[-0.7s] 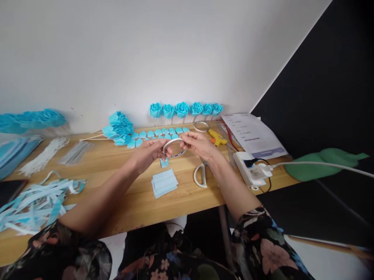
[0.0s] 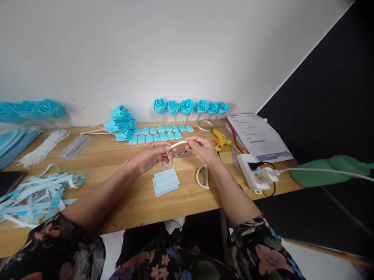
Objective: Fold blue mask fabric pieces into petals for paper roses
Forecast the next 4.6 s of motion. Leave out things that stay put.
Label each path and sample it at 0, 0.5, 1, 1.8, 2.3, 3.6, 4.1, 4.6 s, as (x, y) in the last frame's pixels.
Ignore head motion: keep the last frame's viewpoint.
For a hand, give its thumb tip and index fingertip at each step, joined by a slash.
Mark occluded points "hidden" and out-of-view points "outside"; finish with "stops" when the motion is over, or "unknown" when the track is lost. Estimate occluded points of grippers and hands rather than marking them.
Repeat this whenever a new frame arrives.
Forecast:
thin white tape roll: (179, 149) (181, 146) (179, 149) (173, 142) (169, 141) (173, 139) (166, 131) (162, 135)
white-handled scissors: (205, 170) (205, 170) (205, 170) (206, 168) (195, 175) (184, 156) (183, 159) (183, 160)
left hand: (173, 147)/(175, 152) (172, 146)/(173, 153) (176, 151)/(178, 155) (168, 134)/(169, 149) (158, 127)/(170, 147) (170, 146)/(176, 152) (162, 137)/(167, 141) (155, 130)/(163, 144)
right hand: (188, 142)/(182, 143) (190, 139)/(180, 142) (184, 143)/(181, 146) (203, 176)/(207, 162) (206, 188)/(190, 164) (192, 151)/(174, 156) (190, 160)/(175, 157) (192, 156)/(176, 158)

